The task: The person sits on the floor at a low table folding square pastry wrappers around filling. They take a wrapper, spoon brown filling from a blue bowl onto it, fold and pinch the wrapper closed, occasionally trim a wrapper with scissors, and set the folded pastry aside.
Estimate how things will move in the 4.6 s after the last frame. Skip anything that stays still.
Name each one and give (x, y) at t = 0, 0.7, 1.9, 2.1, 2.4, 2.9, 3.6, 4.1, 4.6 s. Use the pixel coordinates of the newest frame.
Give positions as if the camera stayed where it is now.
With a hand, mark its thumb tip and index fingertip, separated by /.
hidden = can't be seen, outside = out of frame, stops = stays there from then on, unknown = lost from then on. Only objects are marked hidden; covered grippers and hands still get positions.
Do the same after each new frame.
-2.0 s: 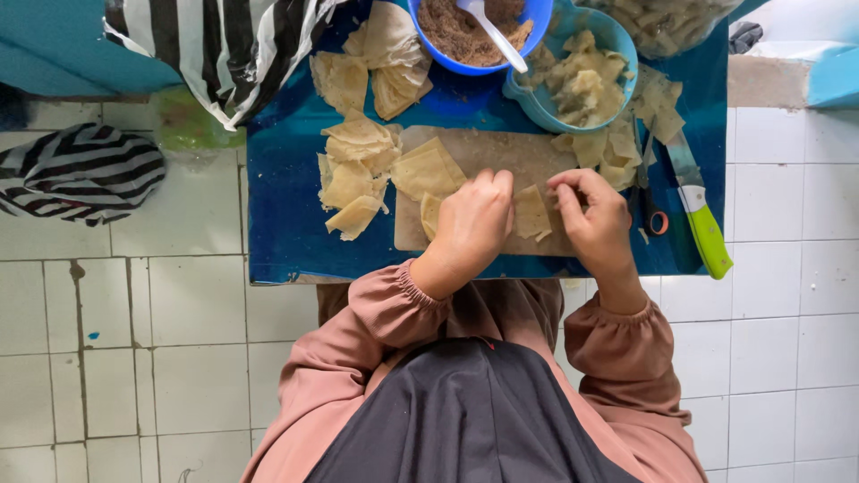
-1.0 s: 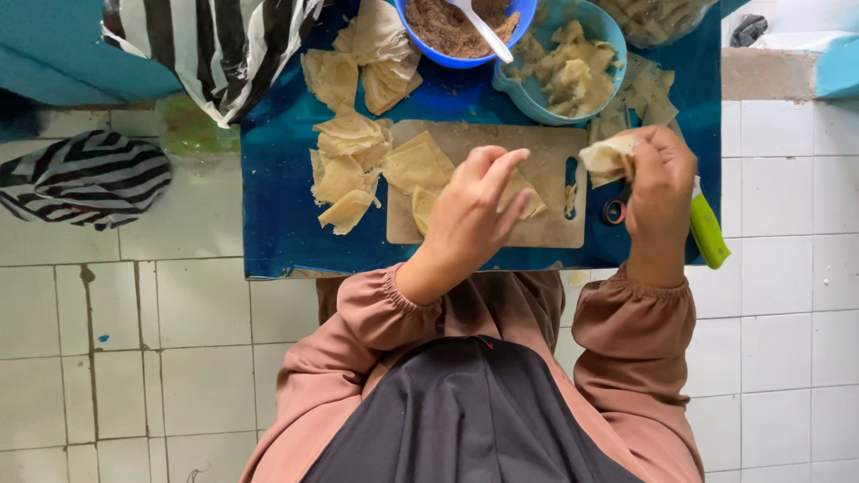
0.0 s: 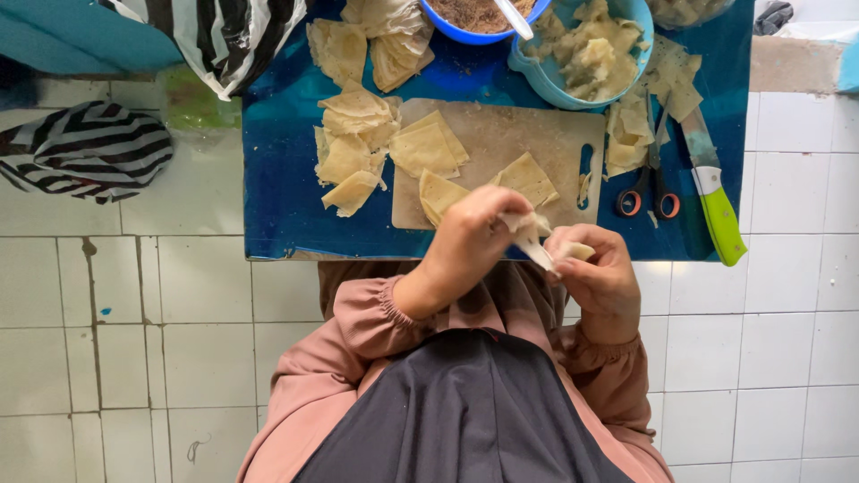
torn pastry wrapper scrap: (566, 250) (622, 177) stops
left hand: (521, 220)/(521, 207) (520, 201)/(516, 192) (507, 184)/(497, 181) (499, 193)/(502, 193) (497, 189)/(501, 186) (507, 179)/(500, 173) (507, 176)/(503, 163) (514, 183)/(495, 175) (514, 184)/(499, 174)
right hand: (564, 261)/(561, 251) (626, 190)/(630, 175) (554, 186)/(569, 187) (638, 158)/(639, 166) (662, 143)/(668, 149) (615, 121)/(604, 99) (593, 145)/(588, 136) (581, 178)/(540, 155) (599, 141)/(586, 115)

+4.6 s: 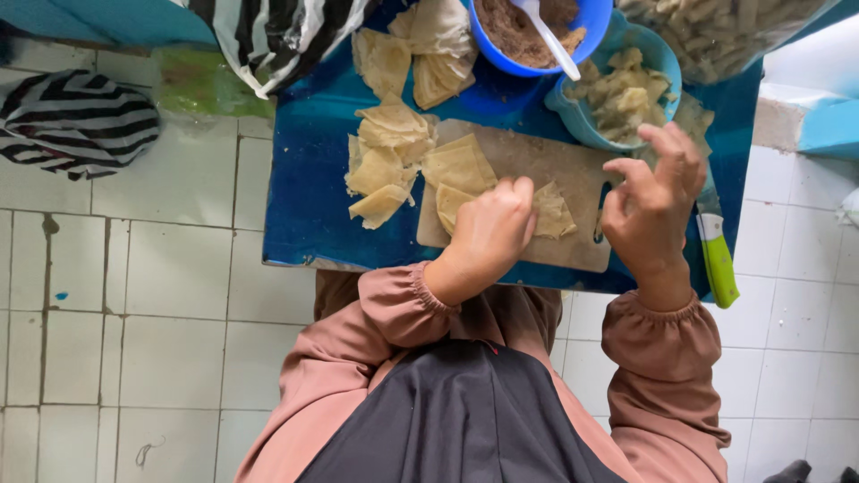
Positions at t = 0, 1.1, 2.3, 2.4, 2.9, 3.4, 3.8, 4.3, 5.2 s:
white plastic spoon: (548, 36) outside (580, 236) (579, 235) (616, 44) (563, 46) stops
left hand: (534, 211)/(521, 200) (521, 214)/(522, 207) (527, 212)/(524, 200) (528, 214)/(531, 195) (539, 213)/(537, 210) (551, 218)/(535, 217) (553, 219)/(539, 209) (524, 230)/(529, 220) (532, 227)/(537, 219)
right hand: (623, 181)/(616, 156) outside (617, 271)/(614, 258) (608, 275)/(605, 264) (690, 95)/(655, 69) (590, 212)/(602, 215) (581, 219)/(575, 217) (559, 225)/(562, 217) (554, 220)/(560, 219)

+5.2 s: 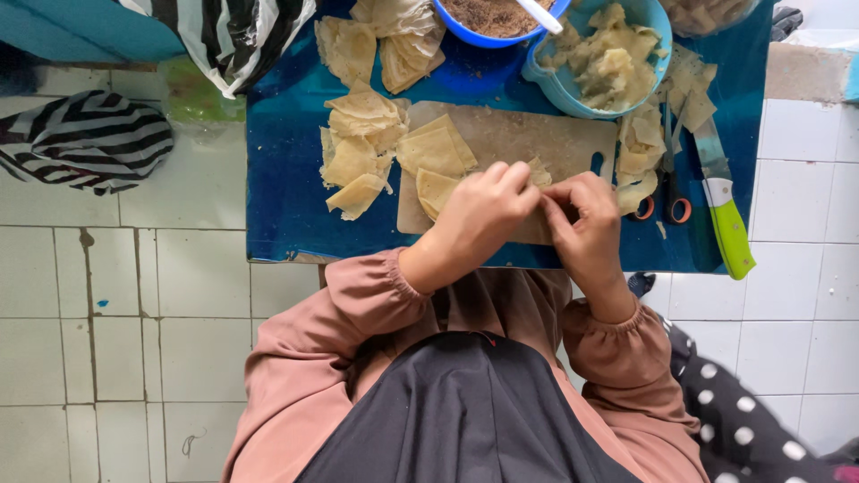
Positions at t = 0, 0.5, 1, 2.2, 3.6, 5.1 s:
pale yellow pastry wrapper: (538, 177) (539, 179) (537, 174) (535, 167) (529, 147) hidden
small stack of triangular pastry wrappers: (435, 192) (435, 192) (435, 192) (435, 192) (435, 192) (453, 200)
left hand: (519, 207)/(523, 198) (525, 183)/(524, 176) (515, 190)/(516, 185) (523, 176)/(533, 153) (400, 189)/(376, 140) (435, 210)/(433, 193)
right hand: (542, 198)/(548, 196) (539, 196)/(543, 190) (544, 193)/(550, 186) (538, 184)/(543, 174) (535, 157)/(538, 145) (478, 198)/(475, 193)

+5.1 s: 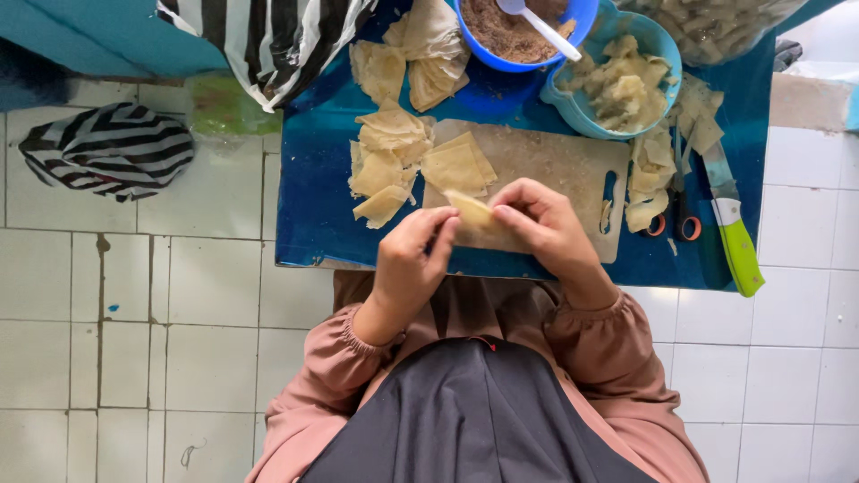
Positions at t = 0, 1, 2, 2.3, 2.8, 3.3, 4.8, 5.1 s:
torn pastry wrapper scrap: (646, 212) (646, 212) (646, 212) (646, 212) (642, 214) (639, 215) (644, 182) (644, 182)
small stack of triangular pastry wrappers: (472, 212) (509, 232) (443, 193) stops
pale yellow pastry wrapper: hidden (519, 222) (539, 201) (573, 197) (541, 203) stops
left hand: (456, 220)/(455, 205) (482, 222)/(479, 210) (537, 196)/(545, 185) (548, 217)/(571, 212) (528, 192)/(544, 166) (536, 200)/(541, 183) (523, 197)/(519, 192) (520, 192)/(507, 184)
right hand: (496, 211)/(493, 207) (540, 216)/(535, 210) (557, 213)/(559, 195) (606, 187)/(587, 168) (627, 214)/(628, 201) (641, 225)/(650, 210) (571, 186)/(572, 179) (605, 156)/(616, 136)

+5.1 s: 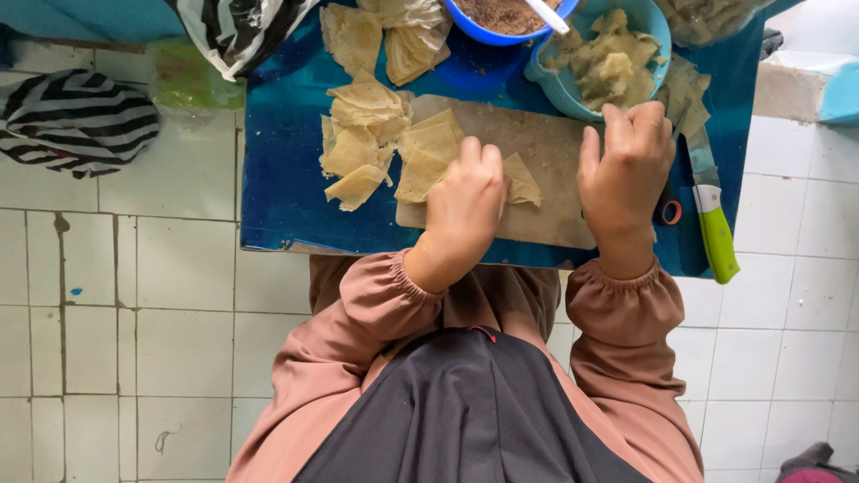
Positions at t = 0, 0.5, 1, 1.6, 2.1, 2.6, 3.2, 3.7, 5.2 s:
white plastic spoon: (546, 13) (546, 13) (546, 13) (546, 13) (546, 13) outside outside (593, 135) (545, 14)
left hand: (502, 175)/(489, 166) (506, 171)/(487, 165) (512, 176)/(489, 166) (508, 180)/(483, 174) (503, 181)/(486, 177) (498, 187)/(490, 181) (492, 193)/(489, 185) (492, 187)/(478, 183) (504, 185)/(491, 183)
right hand: (590, 139)/(602, 118) (590, 118)/(599, 103) (590, 129)/(600, 107) (564, 193)/(528, 151) (586, 157)/(589, 130) outside outside (655, 131)/(624, 126) (539, 187)/(555, 187)

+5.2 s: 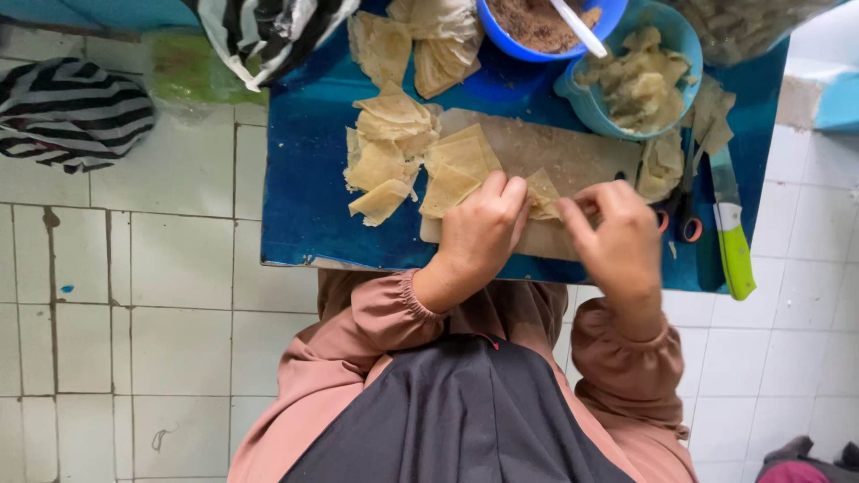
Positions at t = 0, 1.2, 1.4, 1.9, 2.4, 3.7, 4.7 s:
pale yellow pastry wrapper: (541, 196) (539, 190) (540, 184) (542, 189) (539, 185) (539, 183) (548, 173)
left hand: (528, 201)/(516, 198) (516, 222)/(528, 204) (516, 210)/(521, 199) (527, 195)/(524, 191) (511, 209)/(518, 198) (532, 179)/(528, 172) (522, 195)/(533, 156)
right hand: (564, 203)/(580, 204) (545, 208)/(549, 202) (545, 201)/(557, 201) (544, 202)/(551, 193) (542, 202)/(543, 194) (541, 197)/(549, 188) (555, 186)/(556, 163)

